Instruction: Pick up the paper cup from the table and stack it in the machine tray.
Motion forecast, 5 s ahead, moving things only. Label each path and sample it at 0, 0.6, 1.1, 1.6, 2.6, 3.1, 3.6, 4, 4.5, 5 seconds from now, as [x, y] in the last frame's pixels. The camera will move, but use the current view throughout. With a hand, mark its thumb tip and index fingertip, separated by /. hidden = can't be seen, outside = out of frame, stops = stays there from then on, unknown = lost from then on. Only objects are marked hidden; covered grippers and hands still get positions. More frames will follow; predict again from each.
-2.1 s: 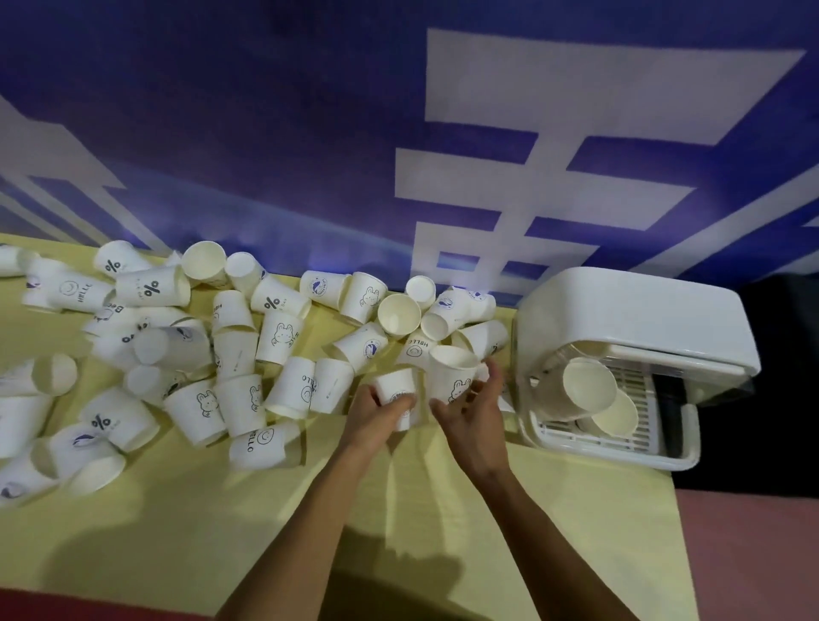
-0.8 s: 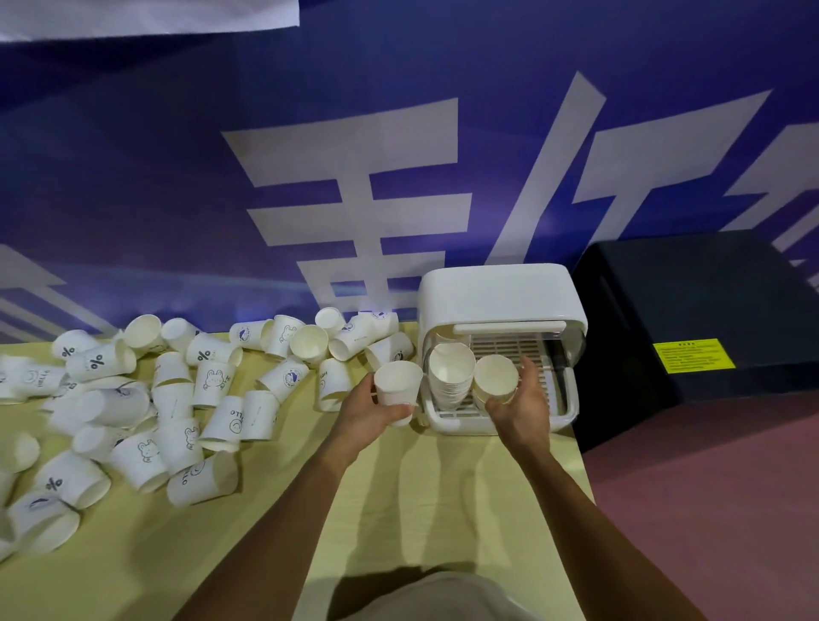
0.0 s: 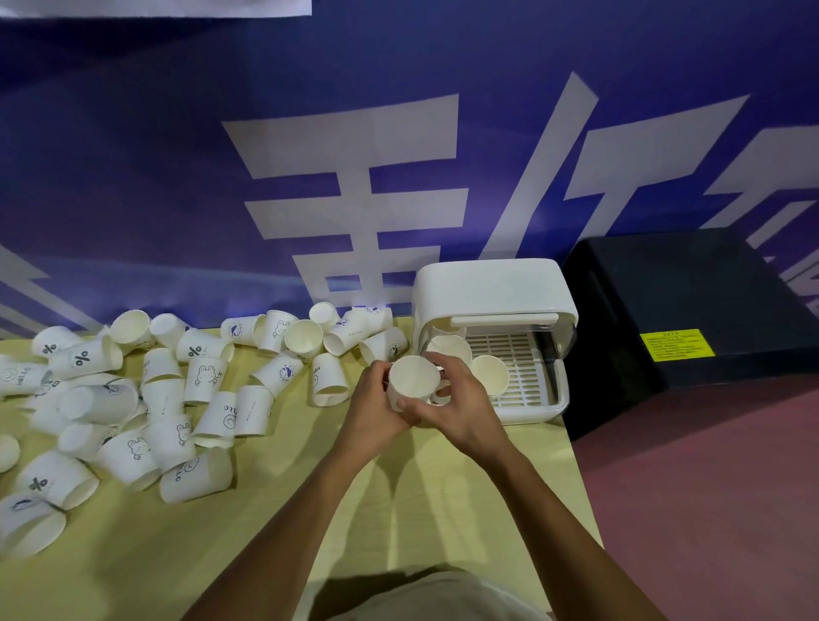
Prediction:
white paper cup: [413, 382] [523, 360] [484, 373] [482, 380] [482, 380] [482, 380] [482, 380] [482, 380] [482, 380] hidden
paper cup with blue logo: [99, 402] [99, 402] [99, 402] [99, 402] [86, 403] [85, 396] [160, 390] [254, 396] [343, 371] [429, 344]
paper cup with blue logo: [83, 439] [83, 439] [83, 439] [83, 439] [75, 436] [71, 425] [83, 413] [180, 420] [286, 369] [383, 346]
left hand: [432, 414]/[400, 373] [436, 409]/[417, 378] [386, 404]/[377, 391] [238, 461]/[229, 448] [86, 444]/[72, 420] [85, 437]/[71, 415] [101, 428]/[80, 402] [188, 431]/[158, 415] [288, 387]/[262, 384] [399, 374]/[381, 338]
right hand: [401, 400]/[423, 354] [516, 369]/[546, 343] [476, 377]/[489, 355] [280, 447]/[287, 411] [73, 423]/[74, 378] [73, 409]/[84, 373] [143, 400]/[171, 366] [252, 415]/[274, 386] [335, 402]/[363, 377] [413, 366]/[442, 334]

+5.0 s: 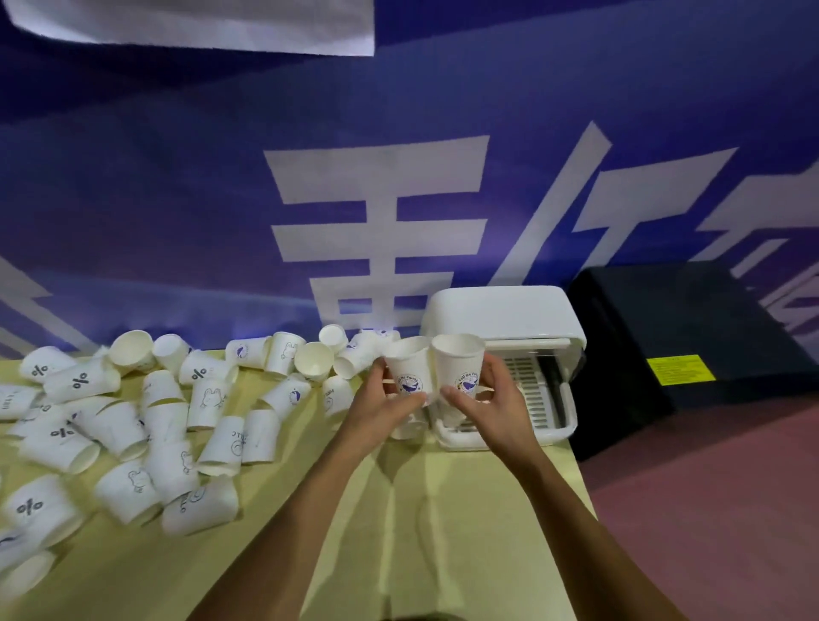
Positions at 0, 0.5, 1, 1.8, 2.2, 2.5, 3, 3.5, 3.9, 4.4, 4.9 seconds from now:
paper cup with blue logo: [457, 368] [522, 386] [505, 394] [510, 410] hidden hidden hidden hidden hidden hidden hidden
paper cup with blue logo: [408, 369] [438, 363] [417, 371] [509, 367] [518, 390] [504, 394] [500, 372] [498, 371] [497, 359] stops
left hand: [425, 397]/[403, 361] [451, 391]/[429, 355] [425, 401]/[406, 365] [451, 402]/[431, 366] [439, 408]/[424, 379] [431, 408]/[419, 382] [426, 415]/[419, 387] [412, 417]/[402, 393] [368, 442]/[358, 416] [226, 501]/[215, 477] [207, 530]/[199, 489]
right hand: [444, 389]/[467, 357] [507, 403]/[529, 373] [490, 404]/[532, 370] [503, 380]/[534, 341] [508, 401]/[533, 369] [490, 412]/[522, 377] [488, 388]/[513, 359] [480, 370]/[504, 374] [466, 418]/[466, 400] [283, 476]/[287, 446] [246, 477]/[265, 447]

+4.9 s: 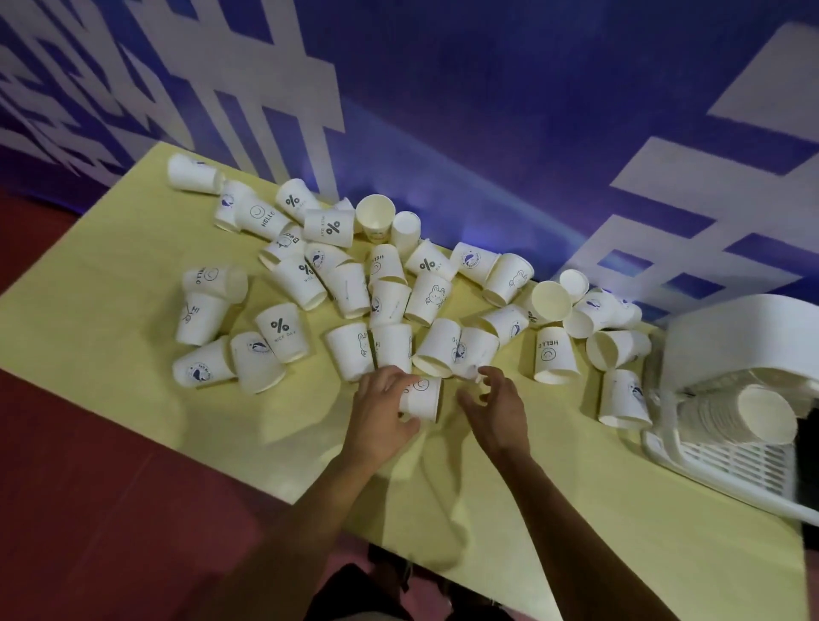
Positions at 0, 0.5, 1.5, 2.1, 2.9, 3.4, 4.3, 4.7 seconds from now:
paper cup with HELLO smiley: [418, 396] [419, 398] [626, 415] [680, 425] [696, 429] [755, 479] [770, 442] [764, 442]
white printed paper cup: [473, 352] [471, 358] [714, 454] [810, 456] [786, 446] [786, 446] hidden hidden
left hand: [417, 422]/[415, 381] [418, 425]/[421, 381] [634, 446]/[611, 389] [685, 457]/[671, 404] [705, 461]/[691, 407] [753, 512]/[730, 447] [655, 449]/[655, 419] [654, 449]/[657, 419]
right hand: [461, 392]/[480, 371] [462, 364]/[494, 366] [685, 473]/[715, 458] [775, 470]/outside [794, 464]/[791, 457] [757, 494]/[788, 468] [749, 450]/[789, 439] [747, 452]/[785, 440]

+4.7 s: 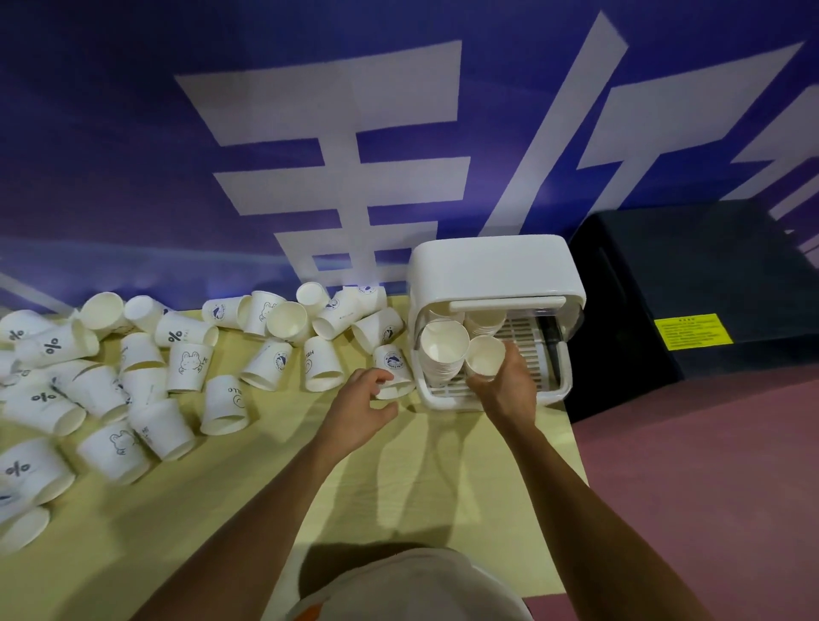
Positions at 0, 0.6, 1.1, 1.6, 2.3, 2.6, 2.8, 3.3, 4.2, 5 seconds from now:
paper cup with rabbit drawing: hidden outside outside outside outside outside outside [86, 464] [410, 392] [414, 382]
paper cup with HELLO smiley: outside outside outside outside outside outside outside [151, 420] [495, 393] [490, 358]
left hand: [395, 409]/[393, 382] [231, 417]/[232, 451] outside outside outside outside outside [109, 471]/[82, 456] [424, 411]/[393, 365] [429, 407]/[404, 361]
right hand: [470, 373]/[497, 348] [358, 420]/[360, 417] [88, 469]/[101, 447] outside outside outside outside [147, 425]/[185, 376] [473, 396]/[513, 360] [480, 375]/[500, 340]

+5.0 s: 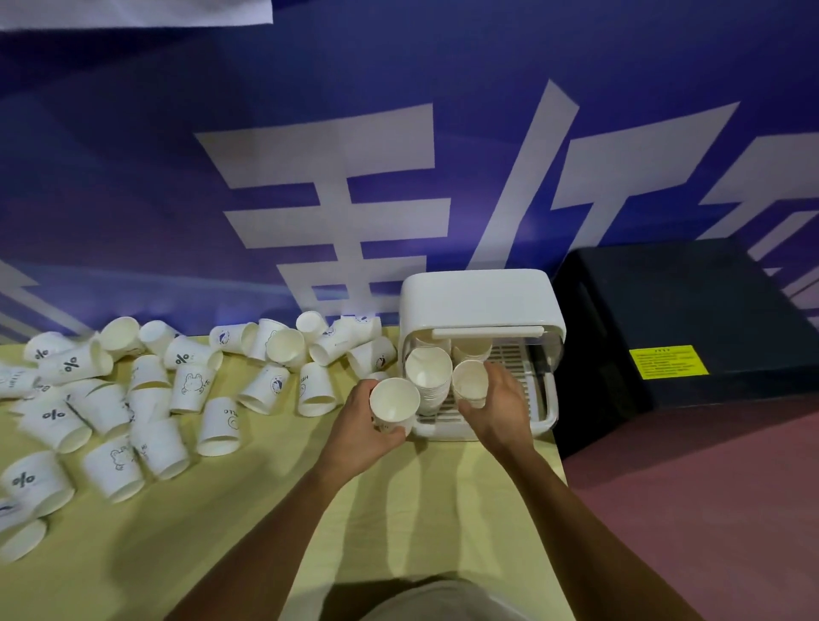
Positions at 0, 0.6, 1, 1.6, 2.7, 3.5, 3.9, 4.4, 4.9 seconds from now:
paper cup with rabbit drawing: [394, 403] [406, 410] [489, 383] [480, 380] [470, 381] stops
paper cup with blue logo: outside outside outside outside outside outside outside outside [96, 444]
paper cup with blue logo: [17, 530] [17, 530] [17, 530] [17, 530] [17, 530] [17, 530] [8, 522] outside [142, 428]
left hand: [409, 429]/[388, 385] [414, 442]/[396, 396] [409, 444]/[392, 406] [397, 442]/[381, 415] [229, 448]/[229, 450] outside outside outside [88, 467]/[56, 446]
right hand: [462, 401]/[484, 368] [390, 427]/[413, 388] [469, 392]/[507, 366] [465, 398]/[499, 366] [277, 422]/[280, 396] outside outside/[28, 512] outside/[17, 467] [118, 454]/[169, 408]

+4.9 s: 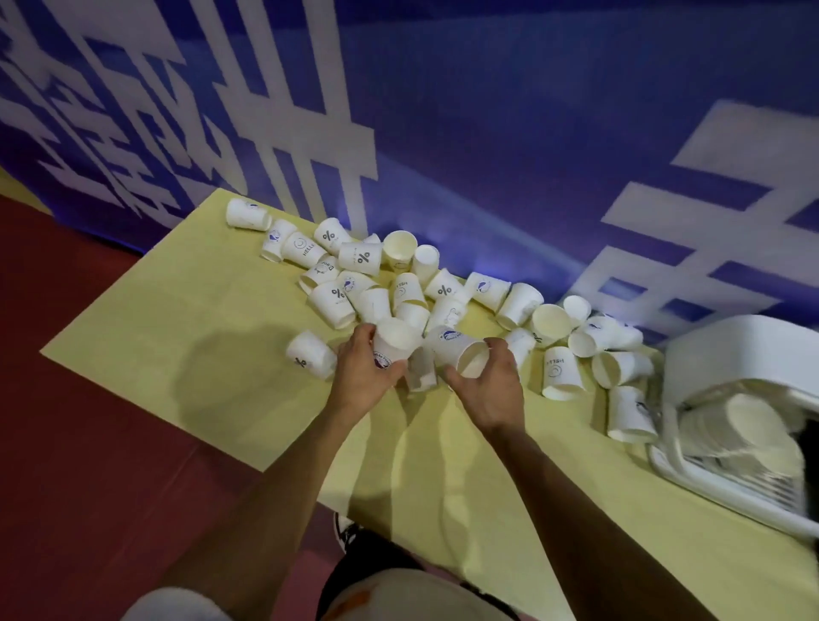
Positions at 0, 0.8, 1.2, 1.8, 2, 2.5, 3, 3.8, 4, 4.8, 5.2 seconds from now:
paper cup with blue logo: [394, 342] [718, 434] [780, 453] [764, 442] [768, 443] outside outside [813, 457] [805, 456] [795, 460] hidden
paper cup with blue logo: [457, 351] [768, 478] outside [782, 454] [785, 453] outside hidden hidden hidden hidden hidden
left hand: [405, 364]/[379, 332] [685, 455]/[668, 400] [731, 466]/[707, 409] [714, 458]/[697, 407] [723, 460]/[700, 409] [767, 484]/[739, 431] [790, 504]/[759, 438] [735, 469]/[710, 420] [726, 465]/[704, 419] [502, 405]/[485, 380] [386, 389]/[362, 370]
right hand: [444, 367]/[483, 343] [746, 483]/[792, 461] outside [759, 465]/[791, 437] [759, 466]/[798, 436] [795, 462]/[780, 436] outside [767, 460]/[795, 442] [758, 457]/[788, 439] [564, 412]/[568, 395] [435, 379]/[449, 362]

